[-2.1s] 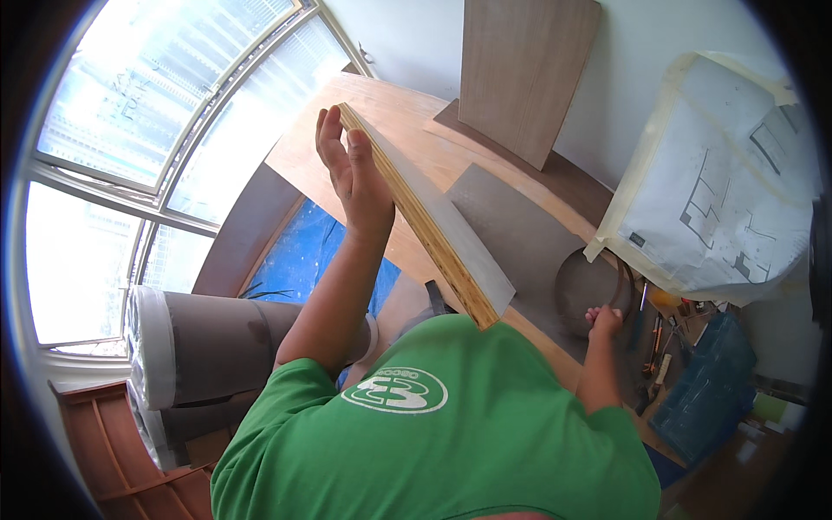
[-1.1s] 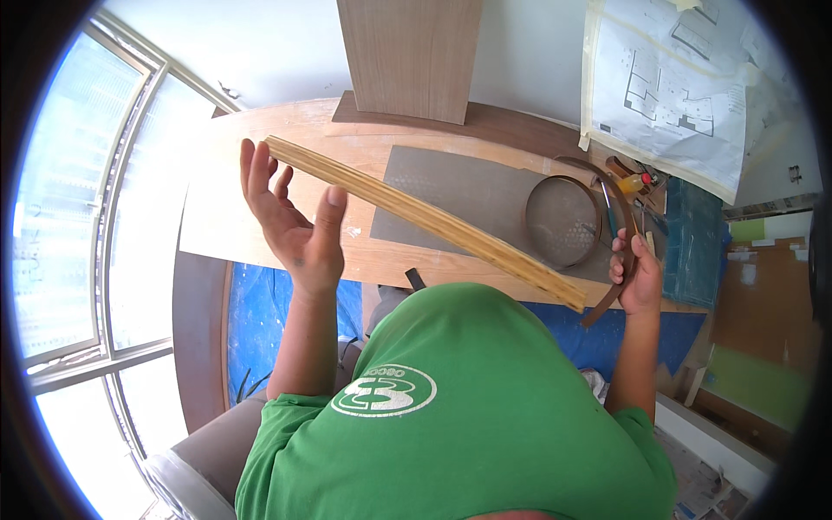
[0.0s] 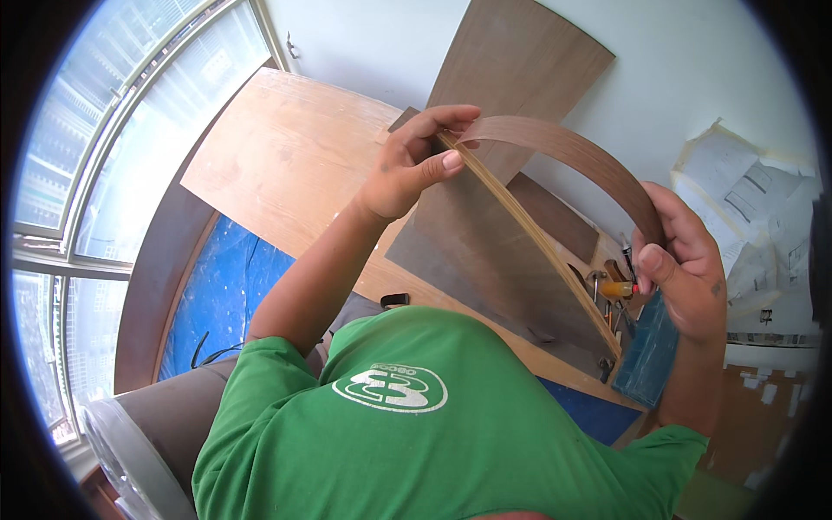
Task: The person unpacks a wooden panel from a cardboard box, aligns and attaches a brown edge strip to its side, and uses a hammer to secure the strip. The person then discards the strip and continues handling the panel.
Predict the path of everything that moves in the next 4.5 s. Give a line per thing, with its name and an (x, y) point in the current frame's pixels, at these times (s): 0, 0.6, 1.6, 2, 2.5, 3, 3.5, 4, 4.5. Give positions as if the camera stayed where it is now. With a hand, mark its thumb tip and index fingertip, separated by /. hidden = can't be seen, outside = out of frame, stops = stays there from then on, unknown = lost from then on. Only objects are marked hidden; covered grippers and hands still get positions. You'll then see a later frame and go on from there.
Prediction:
plywood panel with white and wood-grain faces: (501, 253) (493, 236) (461, 265) (475, 247) (481, 248) (482, 238) (482, 238) (456, 237) (450, 241)
brown edge strip: (578, 149) (541, 177) (564, 157) (584, 154) (587, 158) (543, 162) (472, 201) (443, 259) (437, 262)
left hand: (465, 163)/(470, 118) (420, 123)/(450, 105) (359, 216)/(375, 197) (377, 216)/(388, 196) (402, 251)/(423, 212) (390, 102)/(404, 115) (361, 110)/(360, 111) (352, 167)/(352, 161) (346, 173)/(347, 170)
right hand: (652, 249)/(634, 185) (588, 278)/(596, 211) (633, 271)/(613, 223) (642, 249)/(629, 208) (630, 234)/(619, 202) (605, 275)/(597, 209) (554, 351)/(551, 245) (529, 392)/(506, 290) (520, 395)/(496, 295)

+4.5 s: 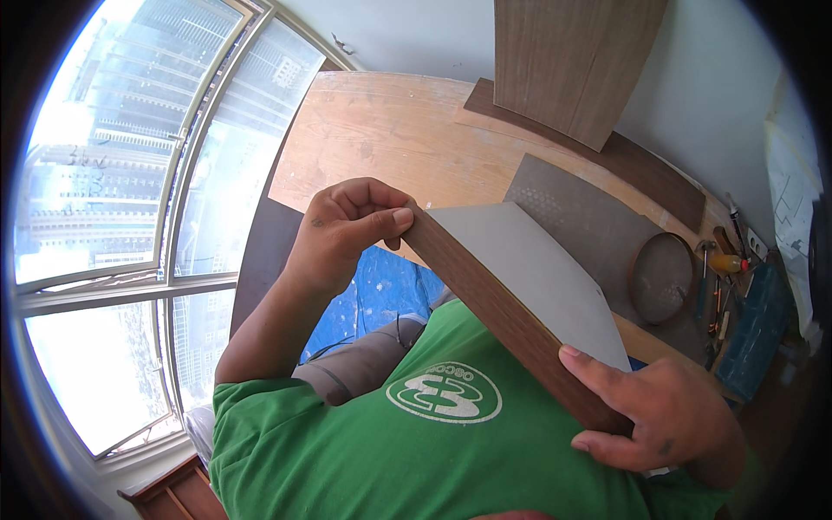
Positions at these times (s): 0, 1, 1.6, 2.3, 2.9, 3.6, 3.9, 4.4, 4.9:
plywood panel with white and wood-grain faces: (526, 277) (574, 307) (575, 321) (575, 321) (575, 321) (547, 280) (539, 282) (536, 278) (536, 274)
brown edge strip: (504, 316) (677, 285) (684, 168) (655, 246) (642, 260) (535, 322) (521, 326) (515, 319) (517, 312)
left hand: (401, 214)/(404, 207) (487, 282)/(469, 262) outside (529, 106)/(487, 109) (442, 83)/(428, 97) (430, 207)/(423, 214) (417, 219)/(413, 217) (413, 215)/(411, 217) (417, 206)/(411, 210)
right hand: (576, 454)/(568, 353) (738, 198)/(736, 111) (765, 321)/(788, 187) (706, 342)/(723, 244) (681, 364)/(715, 262) (603, 448)/(604, 358) (586, 450)/(587, 357) (583, 447)/(585, 351) (587, 441)/(585, 346)

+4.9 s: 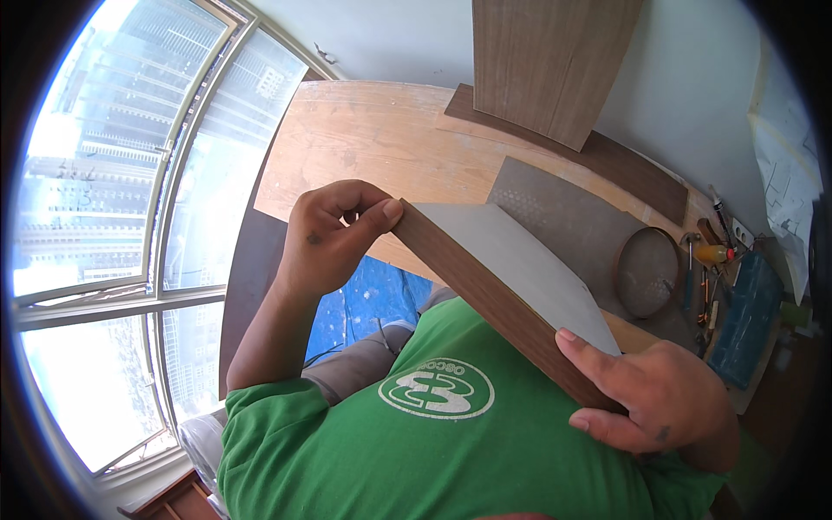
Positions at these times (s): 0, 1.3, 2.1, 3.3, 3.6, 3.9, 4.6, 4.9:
left hand: (396, 206)/(391, 211) (391, 204)/(389, 213) (405, 221)/(405, 193) (400, 268)/(415, 213) (393, 262)/(410, 203) (382, 246)/(403, 200) (380, 242)/(408, 202) (388, 256)/(406, 203)

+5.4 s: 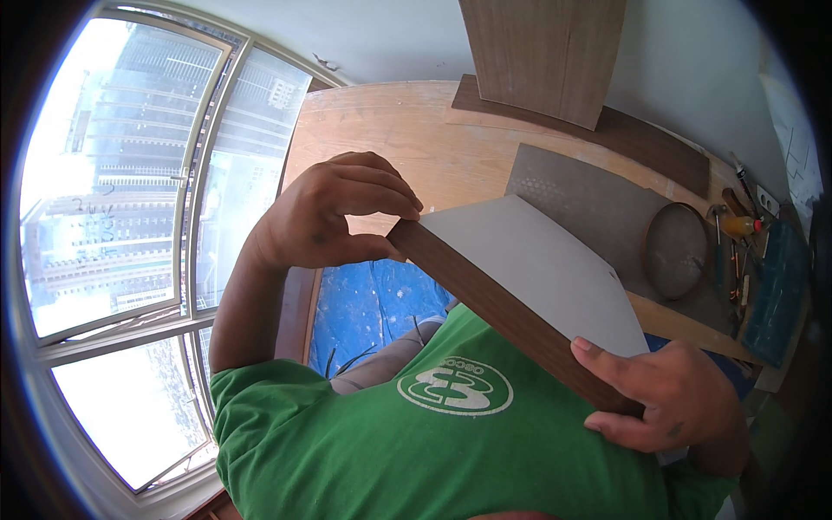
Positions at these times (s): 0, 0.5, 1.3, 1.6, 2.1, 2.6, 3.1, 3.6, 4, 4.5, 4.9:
brown edge strip: (504, 312) (501, 316) (501, 315) (502, 315) (501, 315) (520, 326) (519, 328) (519, 329) (516, 326) (504, 312) (511, 314)
left hand: (397, 265)/(411, 213) (395, 263)/(406, 213) (405, 250)/(395, 234) (398, 236)/(387, 237) (395, 226)/(387, 232) (440, 309)/(464, 250) (445, 307)/(468, 259) (446, 309)/(465, 261) (442, 298)/(457, 245) (404, 226)/(391, 231) (401, 221)/(388, 231)
right hand: (598, 430)/(580, 345) (593, 434)/(577, 345) (584, 440)/(576, 348) (583, 441)/(575, 347) (586, 438)/(576, 346) (594, 437)/(579, 342) (596, 444)/(579, 350) (594, 436)/(575, 346) (592, 434)/(575, 344) (594, 432)/(578, 341) (598, 432)/(585, 341)

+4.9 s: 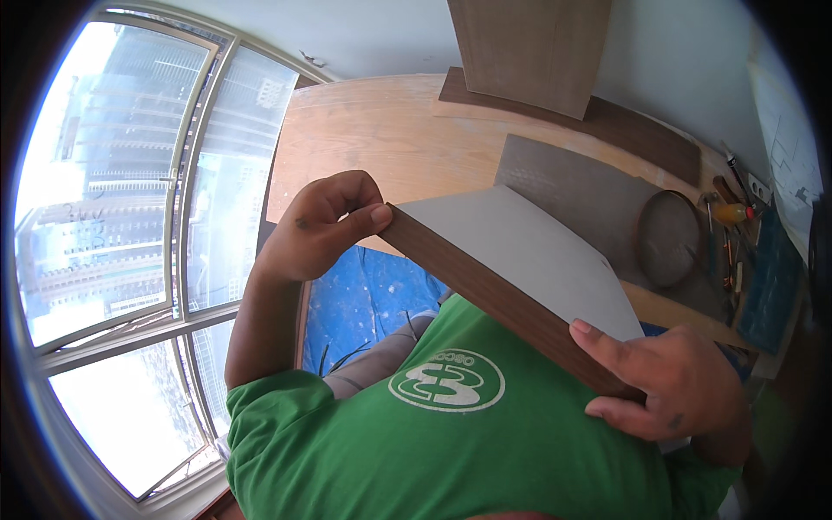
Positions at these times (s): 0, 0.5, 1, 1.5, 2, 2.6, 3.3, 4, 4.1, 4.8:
plywood panel with white and wood-grain faces: (517, 260) (536, 263) (538, 265) (541, 267) (539, 269) (535, 264) (538, 277) (541, 265) (568, 269) (628, 303)
brown edge strip: (502, 300) (532, 309) (529, 315) (528, 322) (530, 321) (530, 314) (533, 323) (537, 314) (559, 328) (606, 362)
left hand: (387, 210)/(375, 220) (382, 205)/(370, 215) (382, 200)/(370, 209) (379, 204)/(367, 212) (379, 201)/(365, 194) (462, 299)/(491, 254) (466, 311)/(486, 264) (431, 273)/(452, 219) (466, 315)/(492, 246) (497, 314)/(527, 264)
right hand: (597, 420)/(579, 327) (654, 435)/(662, 369) (645, 453)/(652, 386) (640, 465)/(642, 396) (640, 457)/(643, 391) (644, 451)/(647, 388) (645, 450)/(649, 386) (644, 448)/(651, 380) (641, 447)/(652, 379) (667, 416)/(674, 415)

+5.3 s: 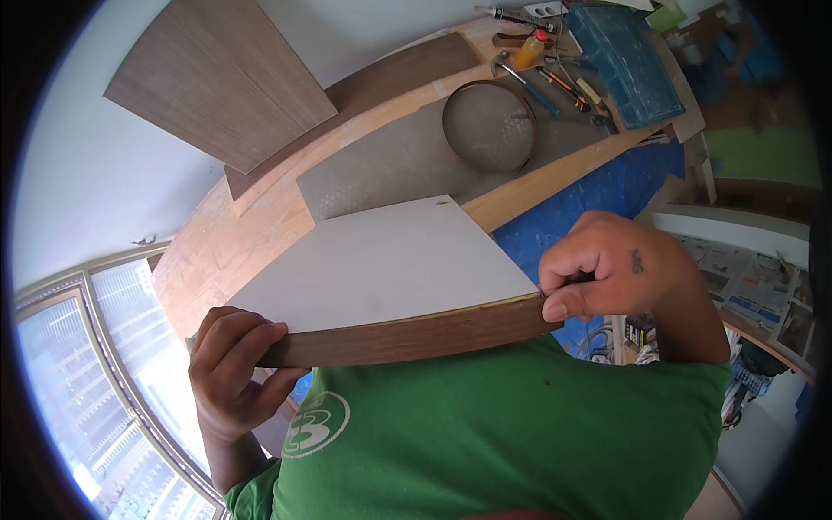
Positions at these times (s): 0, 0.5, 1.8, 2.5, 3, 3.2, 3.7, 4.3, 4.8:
plywood panel with white and wood-grain faces: (380, 273) (380, 273) (426, 265) (368, 248) (341, 247) (324, 243) (319, 247) (292, 246) (297, 234)
brown edge strip: (408, 338) (409, 339) (433, 316) (409, 284) (355, 243) (321, 217) (271, 189) (262, 196) (267, 182)
left hand: (308, 369)/(277, 328) (308, 370)/(278, 330) (383, 347)/(389, 301) (403, 310)/(402, 257) (397, 247)/(394, 203) (391, 220)/(390, 173) (349, 203)/(313, 161) (172, 252)/(165, 213) (187, 215)/(197, 189)
right hand: (546, 321)/(564, 310) (545, 318)/(564, 304) (522, 300)/(545, 294) (534, 254)/(557, 261) (547, 198)/(541, 163) (504, 217)/(469, 157) (512, 164)/(457, 124) stops

